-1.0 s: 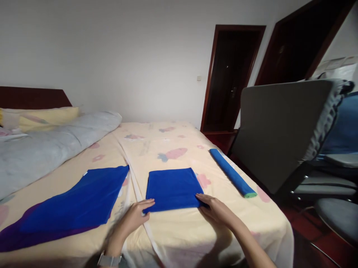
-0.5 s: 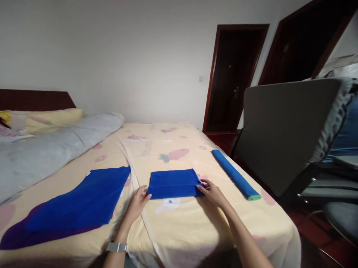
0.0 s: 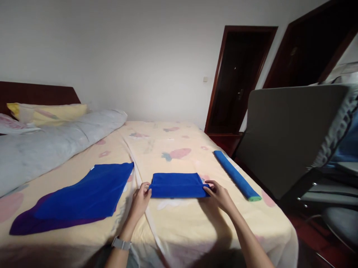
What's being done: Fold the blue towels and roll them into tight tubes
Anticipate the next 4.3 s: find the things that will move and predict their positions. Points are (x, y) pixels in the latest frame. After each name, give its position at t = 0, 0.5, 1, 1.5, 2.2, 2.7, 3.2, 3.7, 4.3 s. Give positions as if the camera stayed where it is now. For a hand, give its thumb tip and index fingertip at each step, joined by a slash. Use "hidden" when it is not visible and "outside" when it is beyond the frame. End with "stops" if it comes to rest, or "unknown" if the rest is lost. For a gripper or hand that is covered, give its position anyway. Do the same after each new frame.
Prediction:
blue towel: (177, 186) (177, 191) (177, 191) (178, 185) (176, 183) (175, 188) (174, 186) (173, 177) (174, 175)
left hand: (150, 191)/(151, 187) (162, 202)/(167, 196) (159, 207)/(166, 196) (160, 188)/(160, 187) (154, 183)/(151, 177) (154, 190)/(158, 187) (153, 194)/(161, 184) (155, 174)/(154, 170) (155, 178)/(160, 172)
right hand: (205, 188)/(205, 184) (191, 199)/(187, 191) (201, 204)/(195, 193) (199, 188)/(200, 193) (200, 180)/(200, 177) (197, 186)/(196, 183) (197, 194)/(190, 183) (195, 174)/(195, 169) (197, 179)/(191, 172)

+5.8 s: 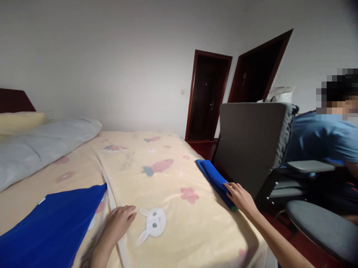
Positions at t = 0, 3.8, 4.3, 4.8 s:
blue towel: (50, 229) hidden (163, 247) (156, 218)

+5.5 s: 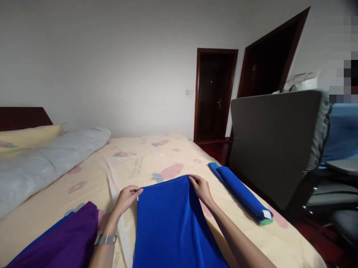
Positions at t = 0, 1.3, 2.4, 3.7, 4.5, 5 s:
blue towel: (172, 226) outside (183, 231) (183, 231) (175, 232) (177, 246)
left hand: (144, 189)/(142, 193) (105, 237)/(110, 220) (167, 226)/(170, 221) (165, 230)/(169, 228) outside outside
right hand: (190, 177)/(187, 176) (268, 227)/(254, 216) outside/(154, 267) outside (232, 262)/(221, 259) outside

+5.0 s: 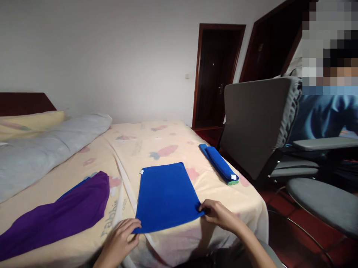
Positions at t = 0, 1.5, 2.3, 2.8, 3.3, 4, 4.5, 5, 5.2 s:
blue towel: (167, 197) (167, 190) (165, 188) (165, 183) (163, 188) stops
left hand: (134, 232)/(143, 228) (158, 220)/(166, 208) (139, 209)/(143, 208) (140, 198)/(136, 192) (137, 199)/(135, 200) (147, 210)/(154, 201) (163, 208)/(168, 193) (144, 212)/(152, 200) (141, 208)/(148, 201)
right hand: (209, 216)/(200, 212) (171, 218)/(166, 205) (196, 199)/(189, 192) (192, 188)/(192, 180) (194, 189)/(192, 189) (194, 198)/(183, 190) (166, 208)/(162, 194) (189, 201)/(182, 189) (190, 199)/(183, 193)

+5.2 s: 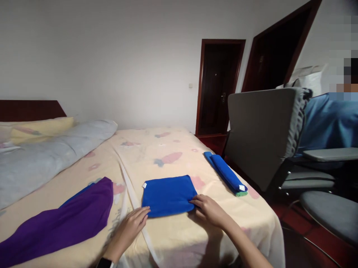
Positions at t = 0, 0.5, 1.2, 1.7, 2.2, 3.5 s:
blue towel: (169, 196) (169, 199) (170, 199) (169, 197) (169, 199) (169, 188)
left hand: (146, 217)/(153, 210) (142, 218)/(146, 212) (141, 208)/(141, 207) (166, 216)/(172, 205) (149, 219)/(156, 206) (161, 197)/(166, 184)
right hand: (197, 210)/(189, 203) (202, 208)/(194, 202) (200, 199)/(199, 194) (173, 214)/(167, 203) (195, 212)/(188, 197) (180, 195)/(174, 182)

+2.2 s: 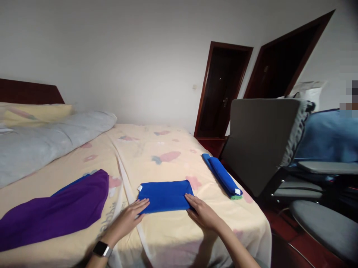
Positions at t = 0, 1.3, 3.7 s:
blue towel: (165, 196) (165, 185) (221, 170)
left hand: (144, 214)/(152, 201) (157, 193)/(163, 181) (157, 187)/(157, 189)
right hand: (190, 210)/(184, 195) (177, 193)/(171, 180) (217, 169)/(223, 178)

